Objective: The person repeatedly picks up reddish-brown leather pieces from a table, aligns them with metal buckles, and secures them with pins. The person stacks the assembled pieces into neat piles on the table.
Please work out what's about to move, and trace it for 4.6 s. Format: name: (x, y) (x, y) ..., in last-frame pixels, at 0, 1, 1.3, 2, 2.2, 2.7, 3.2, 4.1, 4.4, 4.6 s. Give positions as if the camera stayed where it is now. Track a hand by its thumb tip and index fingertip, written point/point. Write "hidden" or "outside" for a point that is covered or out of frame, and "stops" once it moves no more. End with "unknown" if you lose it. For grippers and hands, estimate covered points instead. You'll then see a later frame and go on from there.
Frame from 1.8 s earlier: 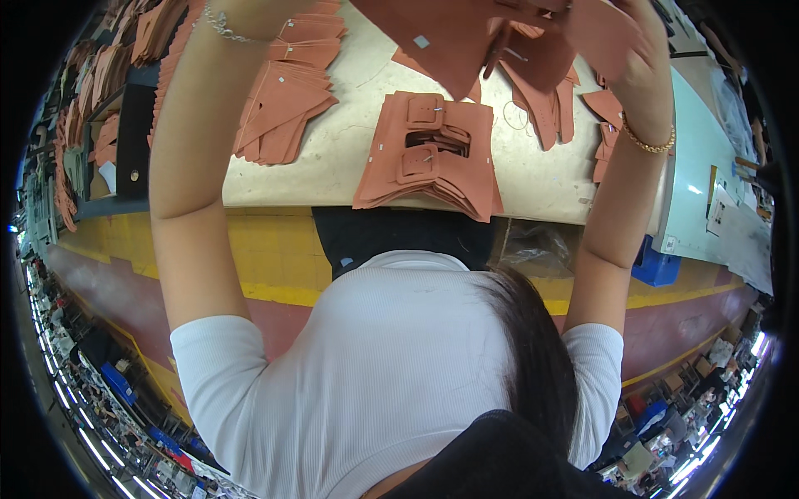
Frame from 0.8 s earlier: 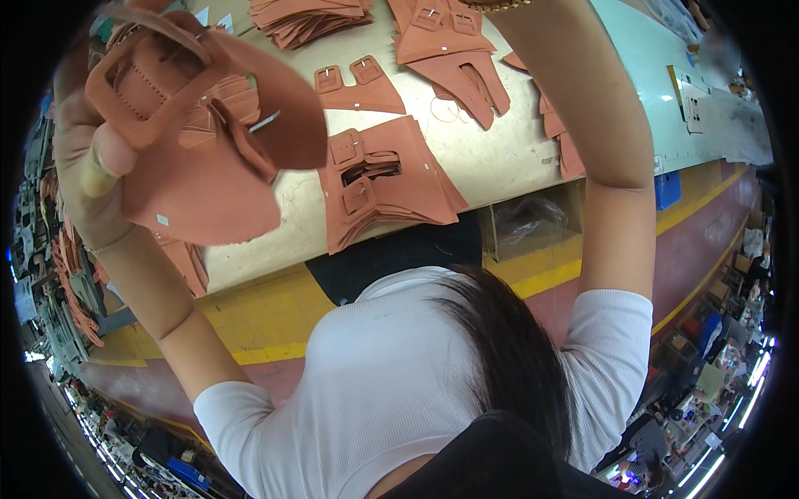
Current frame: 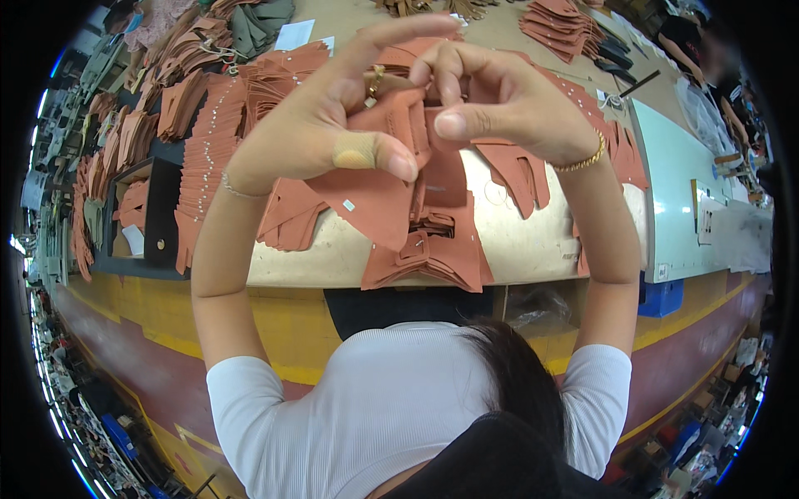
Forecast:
reddish-brown leather upper with two buckled straps: (390, 168) (412, 180) (434, 171) (478, 114) (470, 96) (453, 53) (373, 97) (384, 130) (367, 147) (378, 138)
left hand: (419, 175)/(449, 30) (438, 211)/(478, 65) (451, 217)/(514, 102) (483, 168)/(488, 122) (475, 110)/(487, 89) (472, 95)/(469, 64) (359, 78)/(394, 47) (403, 143)/(429, 112) (441, 147)/(437, 104) (432, 141)/(430, 110)
right hand: (437, 128)/(455, 105) (459, 160)/(463, 124) (455, 169)/(433, 112) (493, 34)/(488, 43) (510, 51)/(488, 61) (486, 99)/(484, 63) (444, 216)/(458, 197) (462, 133)/(456, 120) (446, 140)/(457, 129) (511, 116)/(508, 121)

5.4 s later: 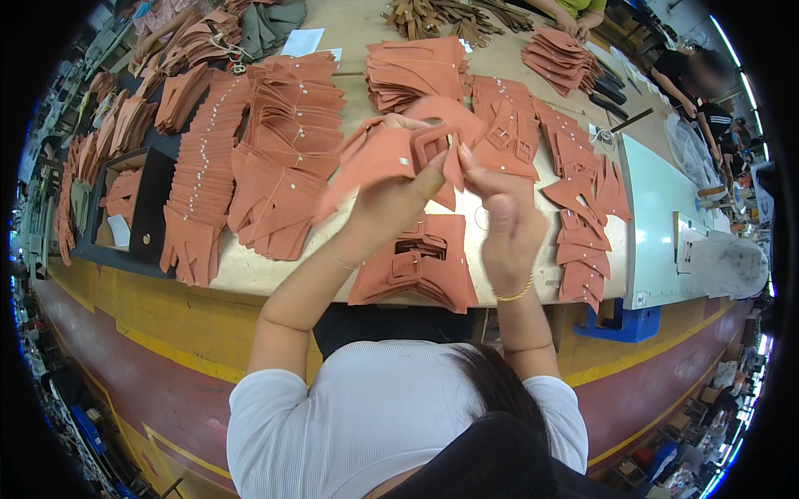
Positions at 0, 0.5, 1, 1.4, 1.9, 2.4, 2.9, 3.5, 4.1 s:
reddish-brown leather upper with two buckled straps: (406, 147) (405, 179) (420, 168) (434, 140) (440, 204) (413, 250) (407, 254) stops
reddish-brown leather piece with two buckles: (507, 152) (507, 152) (507, 152) (507, 152) (507, 152) (507, 152) (513, 152) (502, 141) (370, 176)
reddish-brown leather piece with two straps: hidden hidden hidden hidden hidden (505, 118) (505, 118) (518, 140) (581, 155)
left hand: (449, 142)/(442, 125) (436, 201)/(457, 186) (447, 195)/(456, 184) (438, 138)/(432, 85) (378, 226)/(384, 179) (383, 223)/(383, 205) (489, 155)/(480, 134) (497, 138)/(495, 115) (361, 158)/(363, 134)
right hand: (476, 188)/(478, 164) (463, 214)/(478, 212) (435, 210)/(478, 194) (499, 118)/(536, 115) (485, 169)/(522, 141) (456, 234)/(465, 230) (522, 142)/(528, 137) (527, 126)/(525, 125) (628, 128)/(625, 116)

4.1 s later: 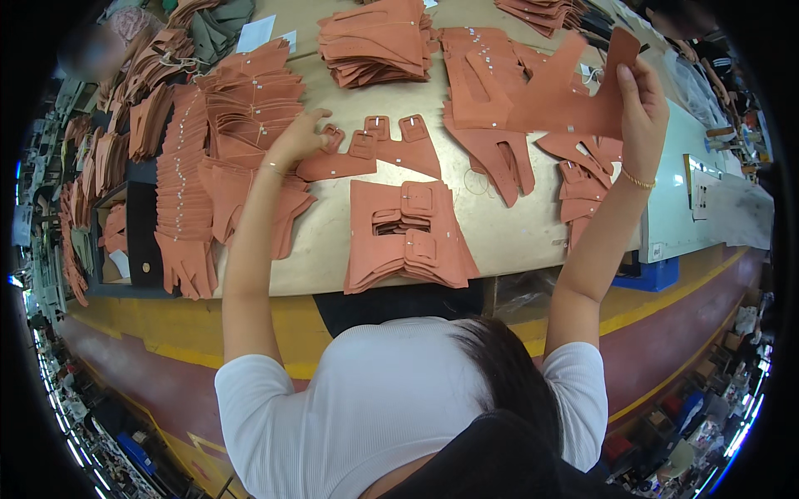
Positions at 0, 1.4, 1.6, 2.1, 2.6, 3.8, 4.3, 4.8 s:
reddish-brown leather piece with two buckles: (406, 150) (442, 216) (438, 230) (425, 184) (427, 185) (375, 222) (388, 182) (408, 159)
reddish-brown leather piece with two straps: (572, 102) (507, 189) (515, 225) (486, 153) (496, 128) (485, 244) (486, 232) (451, 217)
left hand: (334, 140)/(333, 113) (434, 192)/(448, 156) (445, 198)/(455, 175) (444, 145)/(449, 98) (464, 136)/(463, 109) (412, 129)/(433, 115) (412, 148)/(440, 167) (444, 192)/(441, 188)
right hand: (623, 67)/(619, 53) (490, 131)/(483, 125) (478, 156)/(467, 157) (490, 121)/(496, 114) (546, 105)/(535, 101) (464, 156)/(477, 163) (475, 166)/(490, 142) (441, 187)/(475, 178)

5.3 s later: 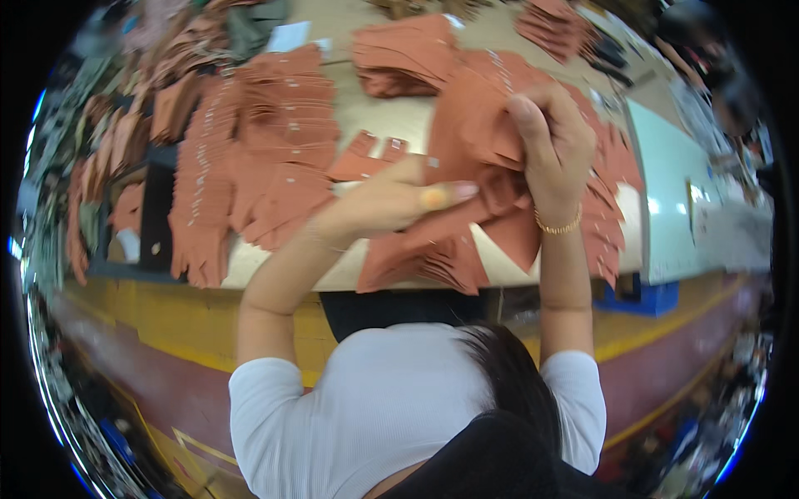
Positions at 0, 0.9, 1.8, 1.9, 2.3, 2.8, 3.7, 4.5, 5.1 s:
reddish-brown leather piece with two buckles: (462, 156) (370, 132) (295, 120) (278, 127) (309, 158) (360, 155) (369, 134) (340, 107) (337, 114)
reddish-brown leather piece with two straps: (514, 225) (468, 113) (400, 196) (387, 183) (411, 193) (413, 209) (461, 166) (443, 122) (456, 137)
left hand: (473, 184)/(467, 166) (410, 77)/(439, 106) (363, 37)/(398, 42) (355, 47)/(393, 42) (388, 112)/(421, 99) (430, 175)/(434, 162) (405, 142)/(420, 128) (415, 120)/(398, 96) (323, 128)/(376, 103)
right hand: (511, 110)/(519, 113) (435, 146)/(431, 127) (444, 145)/(430, 134) (458, 144)/(454, 124) (501, 115)/(485, 94) (468, 145)/(472, 138) (457, 156)/(439, 140) (502, 104)/(497, 106) (422, 311)/(426, 268)

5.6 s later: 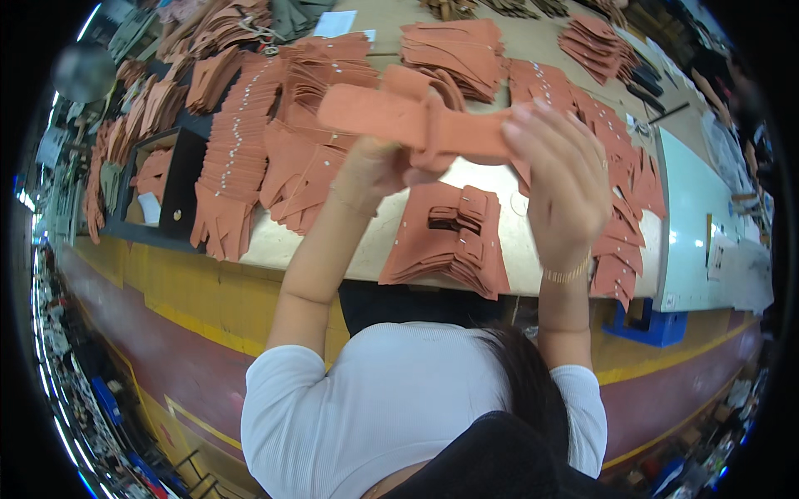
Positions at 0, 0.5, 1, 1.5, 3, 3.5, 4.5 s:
reddish-brown leather piece with two buckles: (415, 100) (462, 103) (477, 86) (483, 161) stops
reddish-brown leather piece with two buckles: (406, 156) (406, 156) (406, 156) (390, 159) (448, 130) (450, 202) (453, 153)
reddish-brown leather piece with two straps: (481, 135) (593, 115) (555, 125) (540, 168) stops
reddish-brown leather piece with two straps: (540, 94) (540, 94) (540, 94) (540, 94) (547, 91) (529, 206) (543, 164)
left hand: (394, 102)/(437, 114) (447, 77)/(470, 111) (458, 61)/(473, 92) (419, 130)/(404, 120) (448, 107)/(444, 86) (471, 170)/(470, 127) (492, 121)/(476, 96)
right hand: (523, 152)/(514, 130) (592, 103)/(580, 84) (576, 123)/(563, 108) (582, 181)/(574, 170) (546, 80)/(540, 71) (492, 135)/(480, 134) (562, 101)/(560, 103)

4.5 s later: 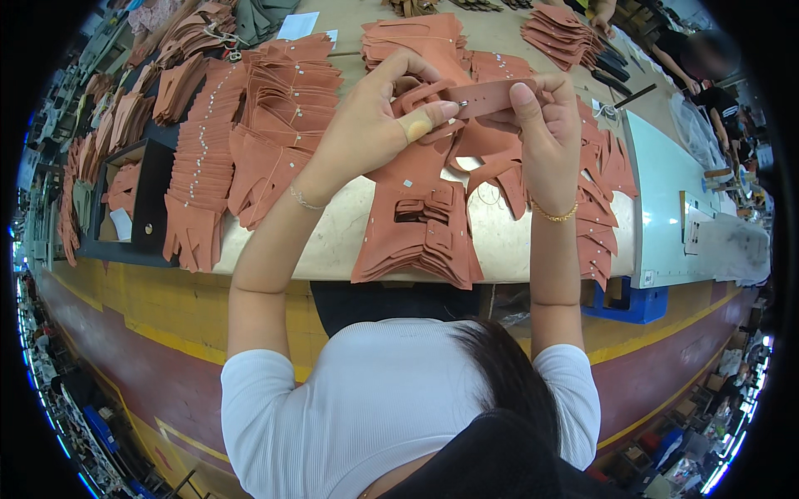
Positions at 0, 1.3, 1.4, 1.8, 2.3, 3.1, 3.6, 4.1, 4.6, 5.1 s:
reddish-brown leather piece with two buckles: (415, 143) (409, 241) (408, 263) (389, 254) (402, 252) (358, 152) (288, 95) (315, 107) (326, 100) (361, 102)
reddish-brown leather piece with two straps: (484, 119) (474, 265) (476, 279) (423, 247) (429, 250) (429, 225) (374, 134) (396, 101) (354, 200) (407, 170)
left hand: (452, 108)/(435, 86) (423, 228)/(415, 174) (407, 256)/(405, 187) (401, 245)/(384, 138) (421, 245)/(418, 154) (380, 207)/(386, 169) (278, 166)/(324, 133) (283, 164)/(342, 147) (307, 137)/(348, 102) (348, 144)/(375, 117)
right hand: (521, 84)/(520, 87) (430, 248)/(429, 174) (438, 275)/(430, 192) (445, 247)/(447, 224) (436, 240)/(459, 215) (397, 122)/(419, 118) (341, 191)/(321, 157) (369, 182)/(378, 135) (389, 189)/(391, 175) (427, 154)/(418, 154)

